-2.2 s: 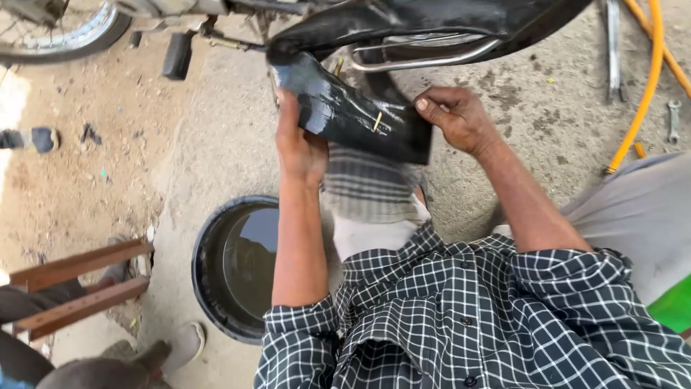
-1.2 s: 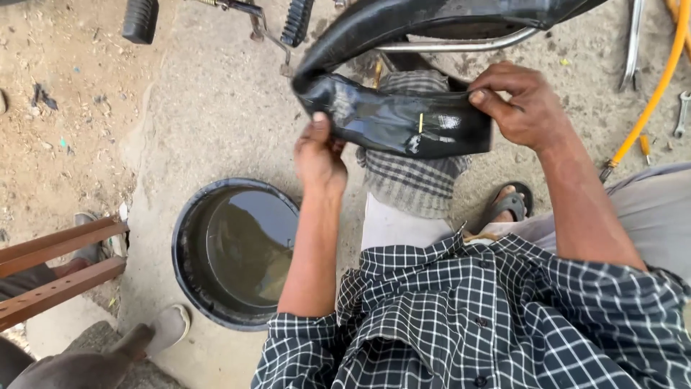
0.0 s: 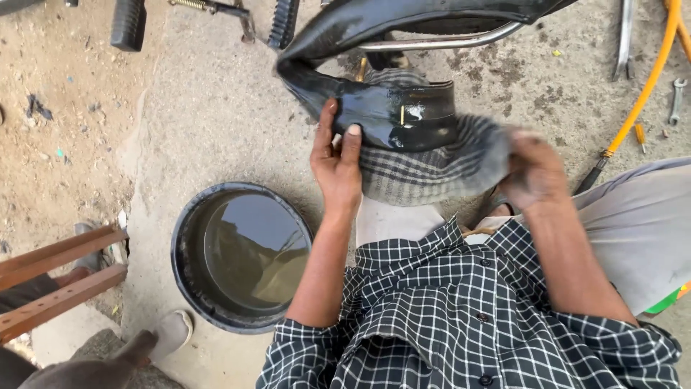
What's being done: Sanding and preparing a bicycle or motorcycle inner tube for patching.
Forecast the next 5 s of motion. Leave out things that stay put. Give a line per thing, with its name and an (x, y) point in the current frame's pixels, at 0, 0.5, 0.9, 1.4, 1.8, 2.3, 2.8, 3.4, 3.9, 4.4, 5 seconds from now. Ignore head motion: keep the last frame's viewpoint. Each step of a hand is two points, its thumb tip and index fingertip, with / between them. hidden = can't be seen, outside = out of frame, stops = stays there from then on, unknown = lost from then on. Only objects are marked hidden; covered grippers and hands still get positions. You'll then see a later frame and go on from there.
black rubber inner tube: (391, 115) (383, 112) (365, 116) (373, 116) (398, 114) (376, 120) (380, 120) (389, 112) (353, 110) (382, 108) (344, 124)
grey checked cloth: (426, 168) (431, 180) (386, 156) (391, 175) (409, 183) (372, 191) (370, 178) (390, 177) (357, 163) (344, 182) (303, 172)
left hand: (355, 129)/(329, 101) (357, 130)/(330, 111) (357, 129)/(329, 114) (355, 130)/(327, 99) (379, 112)/(401, 104) (364, 119)/(360, 112) (377, 81)/(365, 79) (374, 82)/(367, 71) (379, 150)/(380, 139) (384, 78)/(370, 78) (379, 74)/(368, 73)
right hand: (510, 145)/(507, 136) (513, 180)/(520, 163) (417, 144)/(403, 122) (423, 125)/(401, 91) (442, 133)/(443, 97) (408, 106)/(391, 92) (434, 127)/(414, 106) (458, 134)/(437, 124) (412, 109)/(388, 92) (403, 151)/(381, 140) (364, 149)/(355, 108)

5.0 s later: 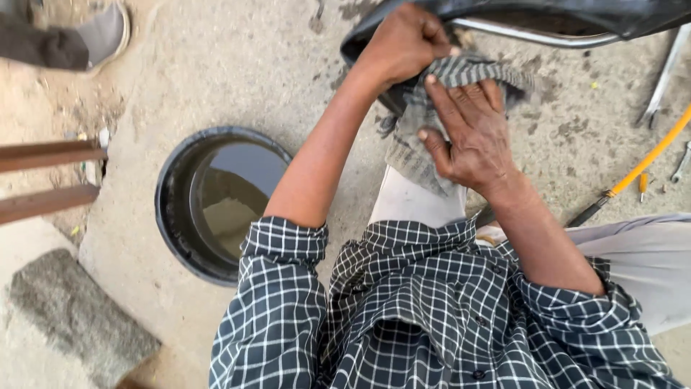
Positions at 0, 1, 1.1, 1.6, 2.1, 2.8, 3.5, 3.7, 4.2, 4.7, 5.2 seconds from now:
black rubber inner tube: (399, 95) (457, 84) (458, 84) (426, 89) (450, 100) (455, 101) (447, 110) (461, 111) (438, 88) (472, 119) (456, 103)
grey checked cloth: (423, 124) (478, 153) (472, 154) (440, 151) (441, 157) (437, 158) (430, 168) (441, 172) (439, 163) (448, 179) (446, 162)
small yellow matchstick: hidden (458, 111) (456, 110) hidden hidden (428, 43) (435, 46) (439, 45) (446, 48) (441, 49) (446, 47)
left hand: (454, 53)/(442, 49) (465, 123)/(448, 102) (458, 122)/(447, 108) (370, 114)/(359, 94) (451, 66)/(431, 60) (450, 67)/(437, 63) (455, 80)/(445, 72) (462, 78)/(449, 70) (468, 82)/(457, 71) (465, 77)/(453, 73) (465, 77)/(454, 69)
right hand: (426, 125)/(432, 80) (513, 135)/(513, 107) (498, 132)/(499, 107) (470, 126)/(461, 103) (509, 151)/(514, 124) (467, 144)/(497, 114) (482, 148)/(457, 120) (508, 169)/(489, 138) (470, 146)/(456, 113) (528, 159)/(529, 146) (466, 145)/(459, 120)

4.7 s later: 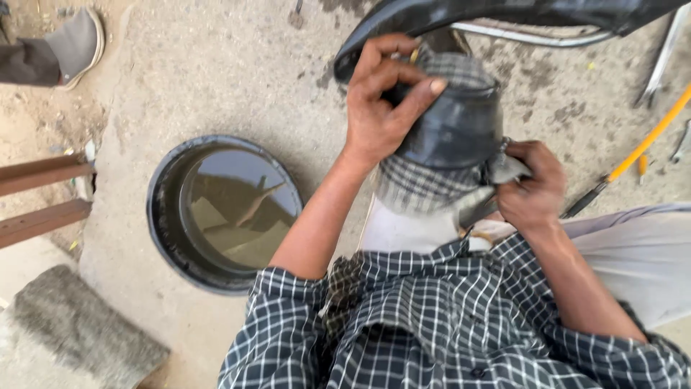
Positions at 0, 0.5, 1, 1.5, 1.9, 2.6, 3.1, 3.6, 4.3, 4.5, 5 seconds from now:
black rubber inner tube: (451, 128) (434, 111) (450, 118) (464, 99) (458, 129) (460, 131) (464, 125) (461, 117) (462, 114) (468, 129) (467, 123)
grey checked cloth: (432, 184) (426, 174) (422, 178) (423, 175) (439, 187) (447, 187) (442, 185) (436, 181) (433, 178) (453, 186) (433, 182)
small yellow matchstick: (415, 54) (420, 51) (416, 46) (423, 50) (421, 56) (422, 59) (423, 54) (430, 53) (434, 49) hidden hidden
left hand: (441, 85)/(428, 80) (441, 84)/(429, 76) (443, 78)/(429, 72) (448, 83)/(434, 76) (451, 86)/(439, 81) (449, 84)/(437, 75) (449, 83)/(437, 76) (453, 85)/(441, 76) (461, 83)/(446, 76) (459, 79)/(444, 73) (465, 81)/(447, 71)
right hand: (512, 161)/(512, 148) (446, 155)/(437, 131) (506, 96)/(520, 87) (459, 142)/(454, 121) (527, 146)/(517, 133) (537, 145)/(520, 128) (518, 174)/(501, 158) (497, 156)/(483, 143) (500, 142)/(493, 126) (541, 144)/(539, 130) (486, 195)/(471, 185)

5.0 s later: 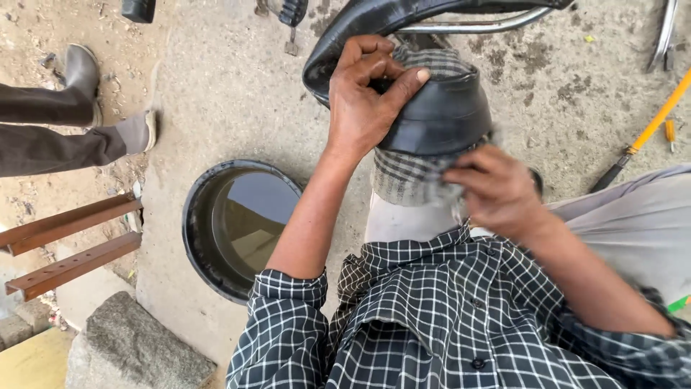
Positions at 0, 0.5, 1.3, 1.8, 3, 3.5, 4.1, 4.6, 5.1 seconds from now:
black rubber inner tube: (437, 113) (439, 97) (440, 107) (332, 65) (438, 118) (444, 93) (437, 118) (436, 122) (422, 131)
grey checked cloth: (416, 176) (416, 173) (411, 178) (407, 169) (432, 179) (414, 176) (423, 183) stops
small yellow matchstick: hidden hidden hidden hidden hidden (395, 56) (395, 54) (409, 58) (413, 57)
left hand: (424, 75)/(408, 69) (425, 77)/(412, 73) (427, 77)/(409, 77) (424, 74)/(408, 75) (428, 80)/(413, 80) (427, 77)/(411, 78) (428, 78)/(413, 79) (438, 83)/(424, 81) (445, 80)/(427, 78)
right hand: (471, 182)/(452, 173) (447, 110)/(447, 106) (448, 150)/(440, 147) (430, 124)/(420, 121) (508, 134)/(499, 134) (423, 129)/(445, 109) (492, 119)/(510, 121) (458, 130)/(471, 122) (461, 134)/(465, 129)

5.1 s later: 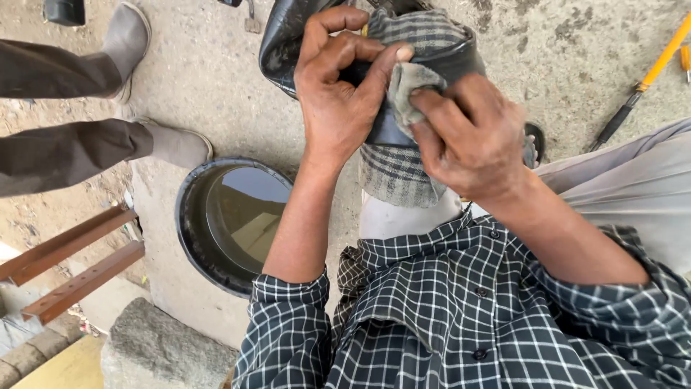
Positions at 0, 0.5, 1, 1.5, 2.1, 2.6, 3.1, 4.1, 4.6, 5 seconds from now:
black rubber inner tube: (391, 113) (433, 95) (451, 93) (450, 90) (441, 87) (409, 83) stops
grey checked cloth: (399, 173) (422, 168) (422, 165) (421, 165) (426, 162) (421, 161) (416, 162) stops
small yellow matchstick: (365, 30) (381, 20) (393, 14) (392, 14) (377, 14) (367, 191) hidden hidden hidden hidden
left hand: (407, 52)/(385, 52) (421, 52)/(397, 52) (438, 45)/(416, 44) (437, 42)/(416, 40) (422, 42)/(395, 33) (410, 177)/(373, 155) (330, 163)/(288, 124) (290, 112)/(317, 88) (320, 136)/(315, 117) (404, 195)/(368, 118)
right hand: (433, 114)/(437, 107) (496, 97)/(516, 87) (507, 107)/(513, 96) (507, 121)/(490, 106) (507, 123)/(499, 111) (479, 171)/(496, 148) (462, 183)/(466, 167) (453, 185)/(440, 178) (487, 174)/(473, 161) (458, 187)/(450, 181)

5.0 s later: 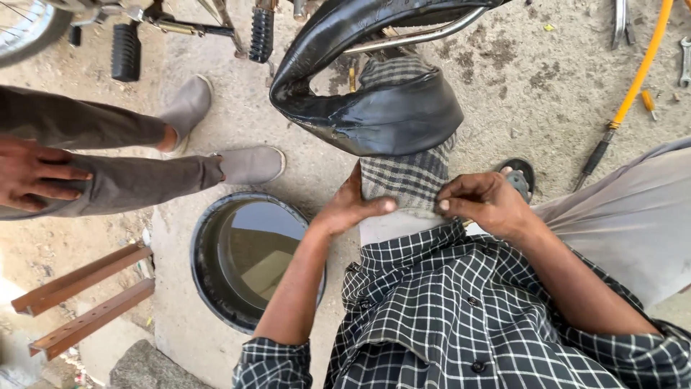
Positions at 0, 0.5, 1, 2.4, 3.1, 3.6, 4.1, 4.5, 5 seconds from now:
black rubber inner tube: (391, 119) (391, 119) (391, 119) (391, 119) (391, 119) (392, 113) (381, 107) (391, 110) (386, 112)
grey checked cloth: (404, 182) (398, 173) (427, 177) (394, 170) (417, 179) (407, 172) (399, 166) stops
wooden sandpaper block: hidden hidden outside hidden hidden (426, 33) (394, 35) (368, 30) (350, 17)
left hand: (395, 211)/(363, 149) (368, 198)/(330, 159) (343, 156)/(324, 122) (341, 183)/(319, 165) (383, 191)/(346, 148) (387, 182)/(364, 151) (236, 322)/(223, 319) (341, 203)/(341, 188) (400, 147)/(401, 138)
right hand: (444, 204)/(437, 199) (472, 173)/(479, 139) unknown

